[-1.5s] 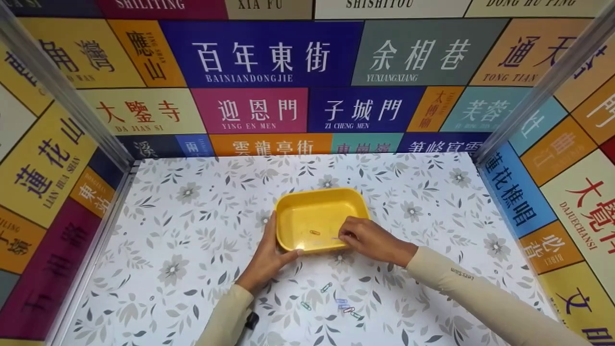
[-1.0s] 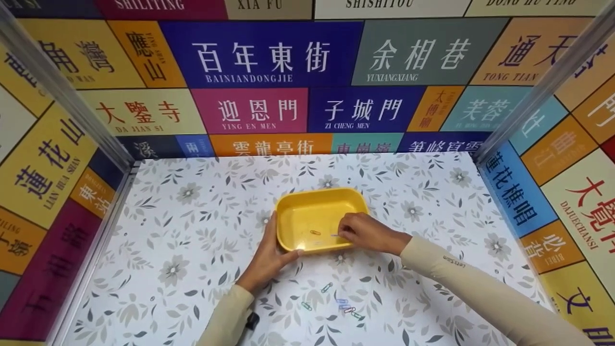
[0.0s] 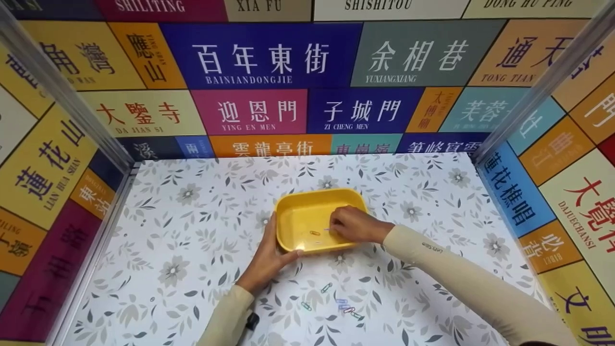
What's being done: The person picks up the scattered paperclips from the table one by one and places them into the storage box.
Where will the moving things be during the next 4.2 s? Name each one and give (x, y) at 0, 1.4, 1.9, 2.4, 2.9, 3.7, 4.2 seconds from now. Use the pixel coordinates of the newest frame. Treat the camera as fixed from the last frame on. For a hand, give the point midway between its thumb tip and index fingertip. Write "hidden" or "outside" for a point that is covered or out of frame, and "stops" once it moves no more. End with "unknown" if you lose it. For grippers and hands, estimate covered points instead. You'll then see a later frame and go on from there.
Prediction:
right hand: (338, 224) (327, 221) (327, 220) (333, 229) (336, 244) (336, 277) (336, 284)

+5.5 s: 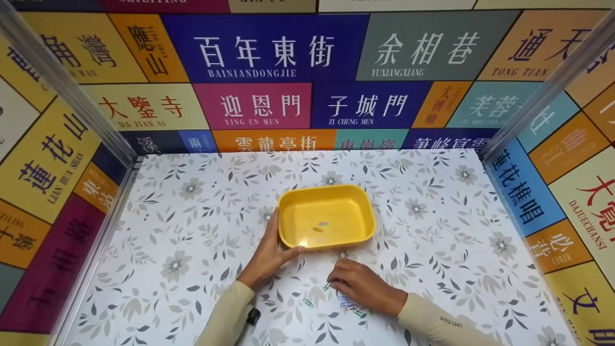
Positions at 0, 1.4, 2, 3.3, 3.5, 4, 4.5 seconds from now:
green paperclip: (328, 285) (331, 286) (336, 284) (343, 268) (344, 266) (344, 260) (344, 256)
right hand: (335, 280) (337, 283) (344, 282) (354, 265) (356, 262) (356, 254) (355, 250)

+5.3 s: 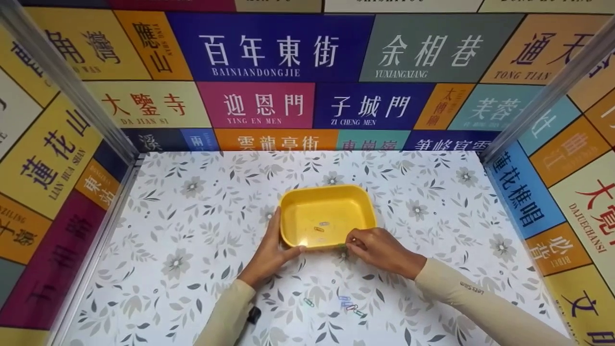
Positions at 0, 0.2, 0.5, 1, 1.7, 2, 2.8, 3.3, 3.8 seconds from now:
green paperclip: (341, 246) (342, 244) (343, 241) (341, 236) (335, 228) (333, 226) (327, 219) (324, 218) (321, 219)
right hand: (353, 241) (353, 239) (354, 237) (352, 233) (347, 224) (344, 221) (337, 213) (333, 212) (330, 214)

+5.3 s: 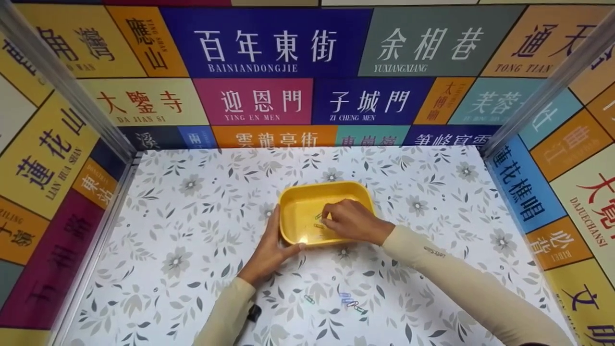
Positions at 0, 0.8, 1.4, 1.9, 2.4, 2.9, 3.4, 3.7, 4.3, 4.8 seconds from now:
right hand: (328, 217) (334, 240) (334, 262) (329, 277) (323, 288) (319, 291) (320, 292) stops

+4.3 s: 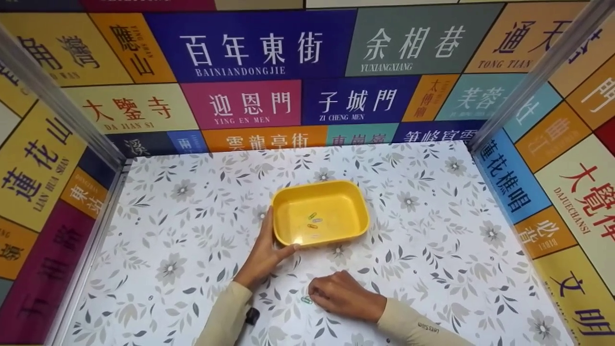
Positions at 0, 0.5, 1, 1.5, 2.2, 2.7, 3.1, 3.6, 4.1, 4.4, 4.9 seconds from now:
white paperclip: (307, 293) (310, 293) (317, 291) (326, 287) (336, 274) (336, 268) (335, 262) (333, 255) (331, 246) (330, 241) (328, 231)
right hand: (317, 292) (321, 292) (331, 286) (338, 283) (348, 272) (349, 264) (348, 259) (346, 251) (345, 243) (342, 237) (342, 226)

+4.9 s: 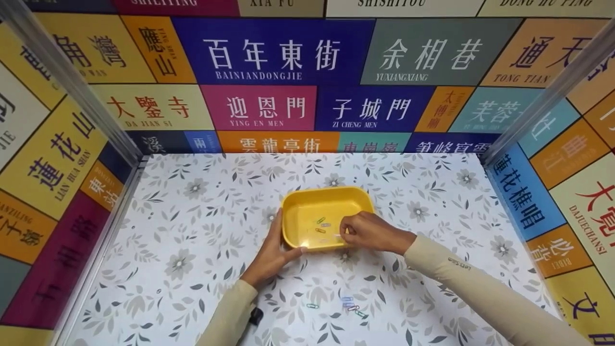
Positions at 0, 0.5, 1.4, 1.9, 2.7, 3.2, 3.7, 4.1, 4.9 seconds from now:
white paperclip: (336, 235) (331, 231) (327, 223) (329, 216) stops
right hand: (350, 232) (344, 228) (338, 220) (338, 214) (346, 213) (349, 219) (350, 233) (348, 246) (352, 272)

